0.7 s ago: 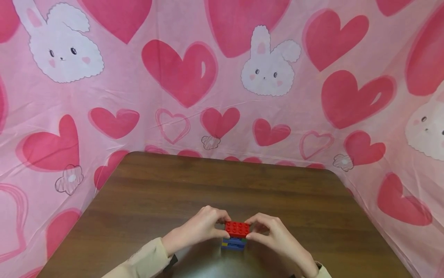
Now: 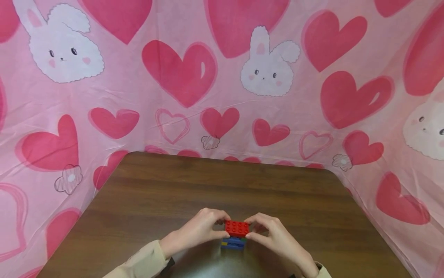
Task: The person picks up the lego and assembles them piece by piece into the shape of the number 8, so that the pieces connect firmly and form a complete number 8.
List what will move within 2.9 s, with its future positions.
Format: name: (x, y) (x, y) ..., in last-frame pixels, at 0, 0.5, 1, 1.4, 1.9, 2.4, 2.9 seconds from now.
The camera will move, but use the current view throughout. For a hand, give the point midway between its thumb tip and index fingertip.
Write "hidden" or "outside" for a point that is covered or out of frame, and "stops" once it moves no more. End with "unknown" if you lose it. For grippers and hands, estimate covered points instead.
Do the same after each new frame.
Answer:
lego figure-8 assembly: (235, 235) (235, 234) (232, 230) (231, 224) (230, 219) (228, 213) (226, 210)
left hand: (230, 234) (231, 232) (228, 225) (227, 218) (225, 207) (223, 198) (222, 197)
right hand: (245, 234) (245, 232) (241, 225) (239, 216) (237, 205) (235, 200) (234, 200)

